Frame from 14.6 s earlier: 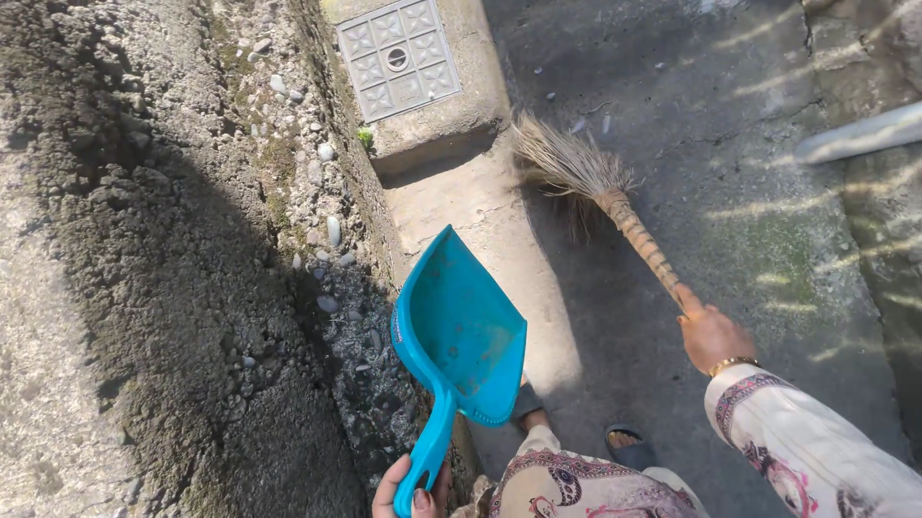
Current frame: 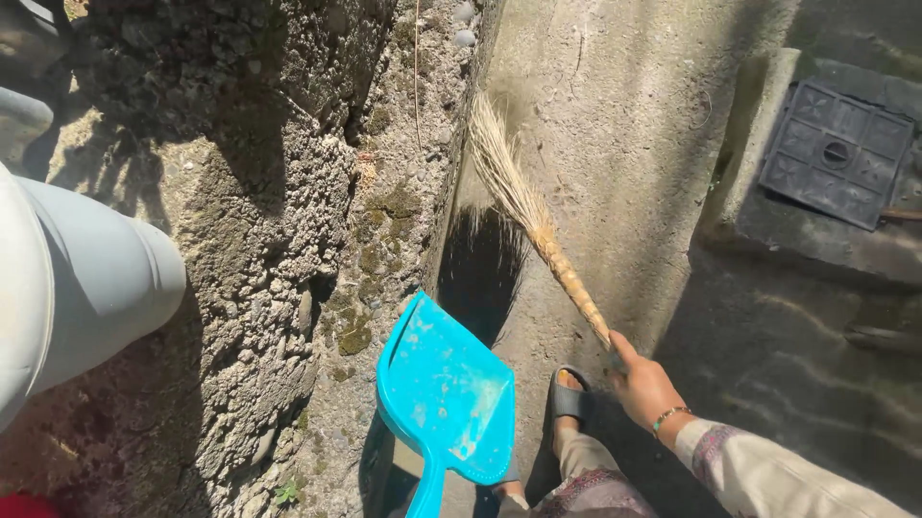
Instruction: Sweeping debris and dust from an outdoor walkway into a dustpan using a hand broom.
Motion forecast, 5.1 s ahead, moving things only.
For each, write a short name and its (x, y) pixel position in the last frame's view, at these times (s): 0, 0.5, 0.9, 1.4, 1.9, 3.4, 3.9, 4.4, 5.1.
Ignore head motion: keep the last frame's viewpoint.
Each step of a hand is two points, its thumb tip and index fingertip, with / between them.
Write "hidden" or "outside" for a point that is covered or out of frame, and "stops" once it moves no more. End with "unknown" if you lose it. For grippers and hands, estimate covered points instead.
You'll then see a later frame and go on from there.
turquoise plastic dustpan: hidden hidden (490, 301) (659, 307) (845, 378) (871, 127) (896, 142) outside outside
straw hand broom: (542, 235) (596, 199) (620, 264) (755, 255) (838, 276) outside outside hidden outside
right hand: (613, 375)/(614, 333) (649, 291)/(647, 267) (705, 410)/(710, 368) outside/(846, 480) outside outside outside outside outside

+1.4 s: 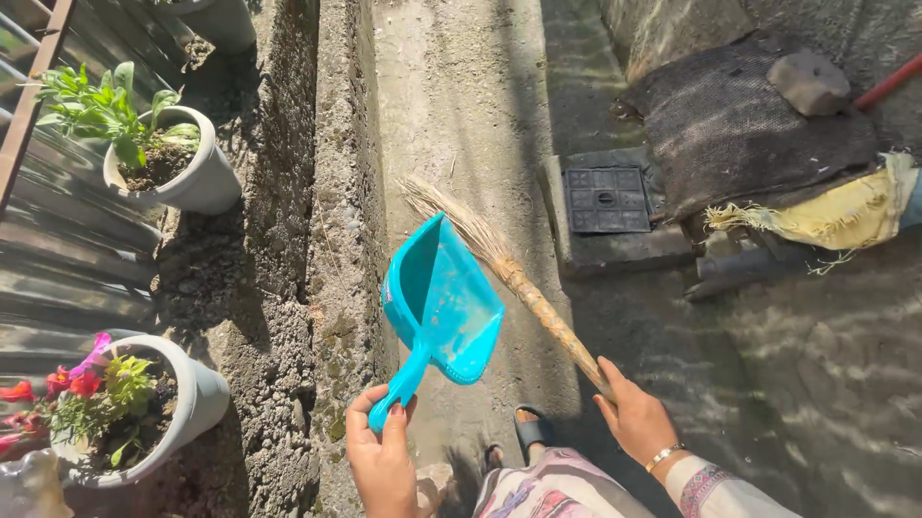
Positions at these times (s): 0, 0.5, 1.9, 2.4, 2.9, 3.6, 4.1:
turquoise plastic dustpan: (441, 305) (477, 295) (521, 202) (556, 198) (742, 143) (830, 157) (833, 165)
straw hand broom: (509, 270) (546, 264) (630, 217) (673, 249) outside (842, 17) (873, 26)
left hand: (399, 403)/(387, 387) (406, 394)/(397, 371) (443, 298)/(438, 293) (464, 280)/(466, 273) (599, 237)/(598, 223) (638, 235)/(644, 219) (639, 231)/(645, 218)
right hand: (598, 397)/(604, 358) (617, 399)/(633, 395) (679, 313)/(693, 314) (694, 312)/(711, 315) (783, 270)/(793, 281) (794, 321)/(814, 319) (794, 329)/(815, 333)

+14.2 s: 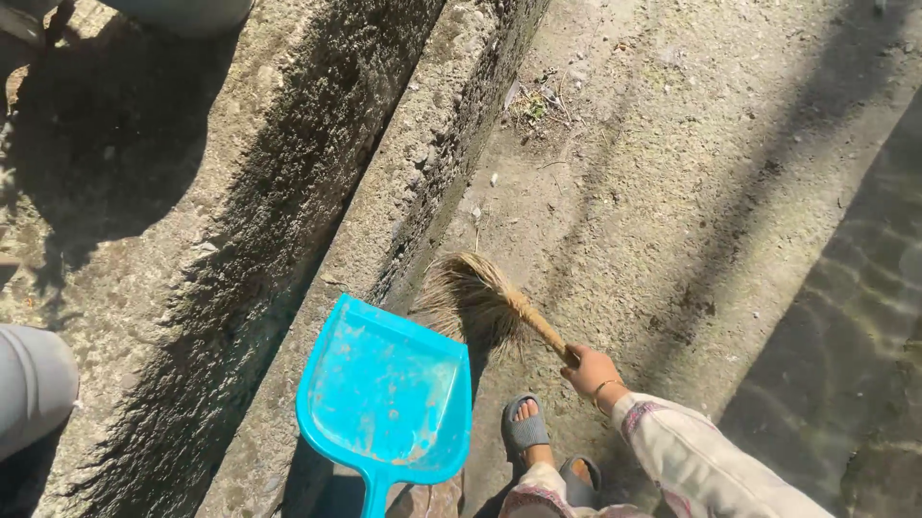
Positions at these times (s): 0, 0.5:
straw hand broom: (516, 302) (550, 332)
right hand: (563, 371)/(568, 350) (656, 410)/(642, 372)

